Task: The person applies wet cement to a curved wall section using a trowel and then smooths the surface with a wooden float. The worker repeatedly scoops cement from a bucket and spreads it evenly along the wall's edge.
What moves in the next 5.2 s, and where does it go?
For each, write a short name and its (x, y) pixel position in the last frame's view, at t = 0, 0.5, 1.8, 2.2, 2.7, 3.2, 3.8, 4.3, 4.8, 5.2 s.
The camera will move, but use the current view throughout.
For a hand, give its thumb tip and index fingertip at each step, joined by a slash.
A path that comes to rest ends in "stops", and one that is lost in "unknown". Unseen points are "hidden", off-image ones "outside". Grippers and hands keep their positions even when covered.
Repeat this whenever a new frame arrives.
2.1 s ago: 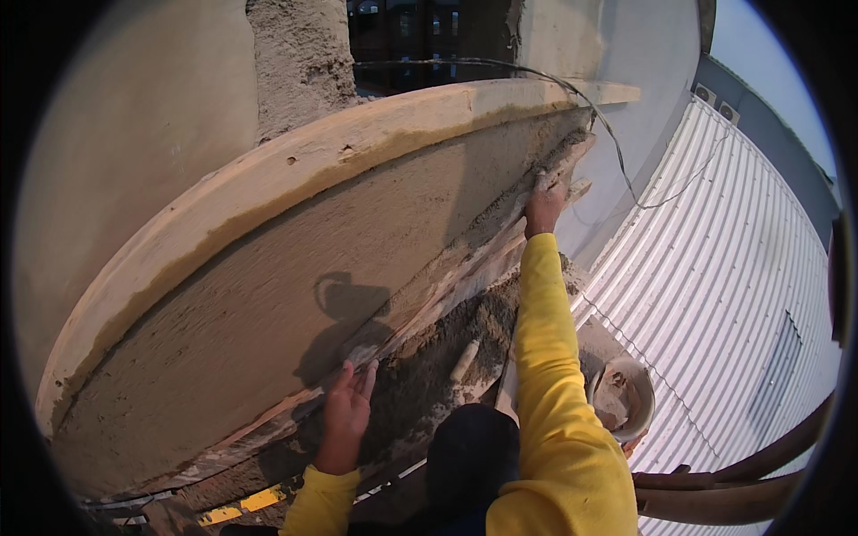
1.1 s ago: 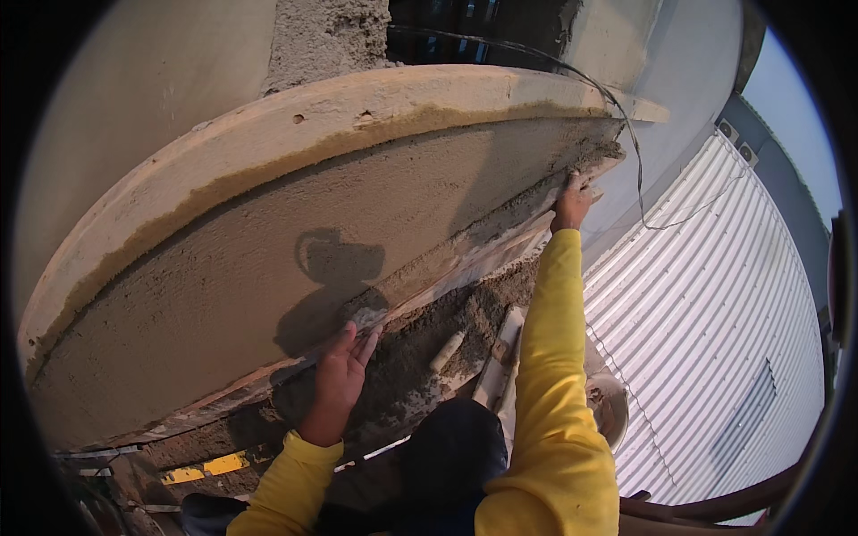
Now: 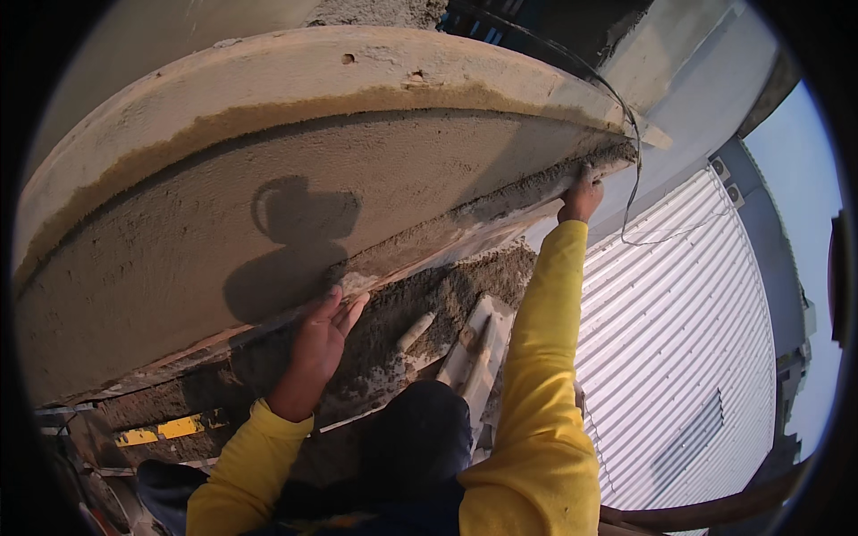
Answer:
long wooden screed board: (489, 214) (474, 227) (447, 243) (502, 219) (466, 235) (428, 245) (489, 218) (386, 248) (318, 355) (325, 341)
left hand: (333, 290)/(342, 289) (306, 309)/(316, 307) (281, 332)/(293, 327) (356, 291)/(365, 291) (290, 324)/(300, 320) (242, 348)/(252, 342) (322, 303)/(330, 300) (202, 369)/(216, 360) (211, 434)/(209, 426) (199, 398)/(205, 397)
right hand: (585, 162)/(582, 170) (569, 167)/(569, 177) (563, 167)/(564, 178) (600, 157)/(594, 165) (574, 158)/(570, 172) (541, 161)/(538, 176) (594, 156)/(584, 167) (506, 177)/(499, 187) (372, 318)/(391, 316) (436, 344)/(453, 325)

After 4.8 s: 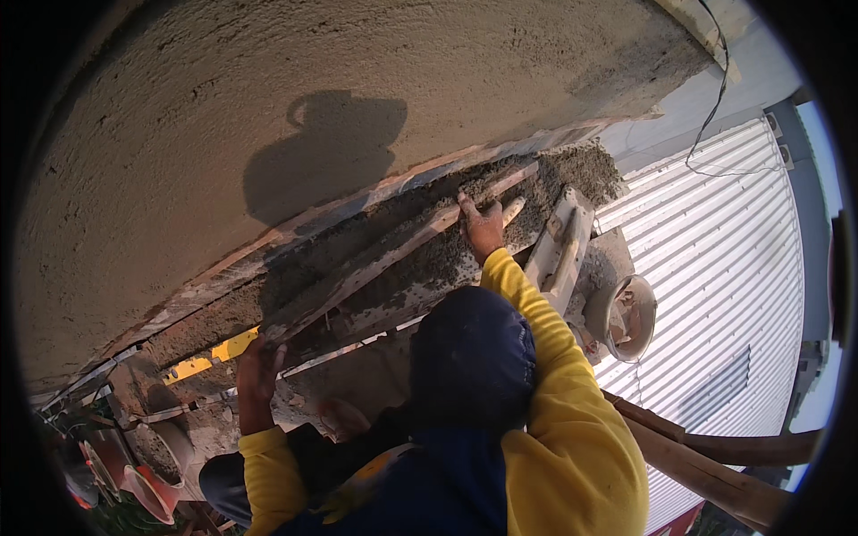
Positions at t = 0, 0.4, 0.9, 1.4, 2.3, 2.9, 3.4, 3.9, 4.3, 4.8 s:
long wooden screed board: (399, 245) (410, 228) (458, 214) stops
wooden float with handle: (562, 251) (562, 251) (568, 257) (639, 138) (646, 49) (675, 67) (614, 55) (645, 50) (667, 64) (620, 65)
left hand: (277, 344)/(274, 336) (261, 307)/(268, 305) (253, 265)/(246, 256) unknown
right hand: (463, 202)/(478, 204) (521, 237)/(537, 218) (554, 271)/(569, 271) (641, 146)/(638, 137) (658, 53)/(652, 56) (693, 74)/(685, 73) (605, 49)/(588, 58) (645, 45)/(633, 47) (682, 67)/(674, 65) (610, 66)/(597, 67)

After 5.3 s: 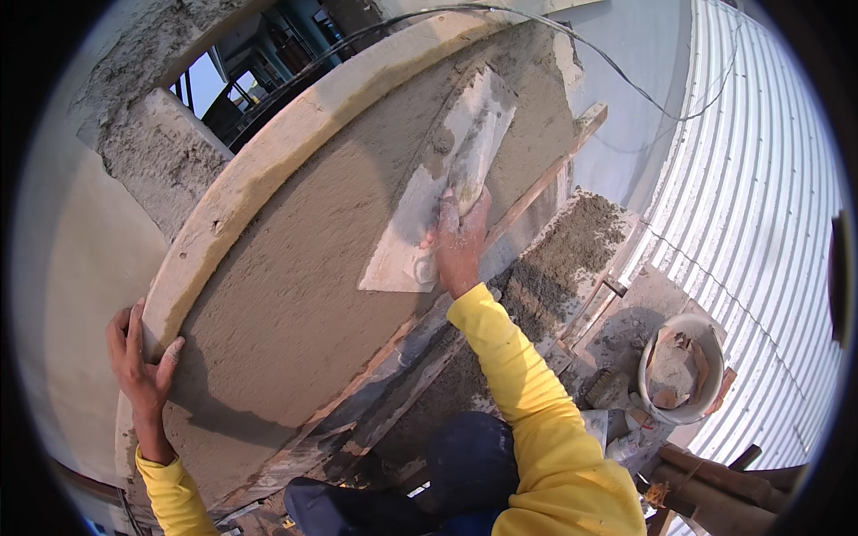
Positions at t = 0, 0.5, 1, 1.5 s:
wooden float with handle: (441, 185) (490, 199) (487, 125) (479, 104)
right hand: (449, 196)/(465, 187) (504, 191)/(509, 190) (502, 107)/(511, 112) (522, 71)/(518, 77)

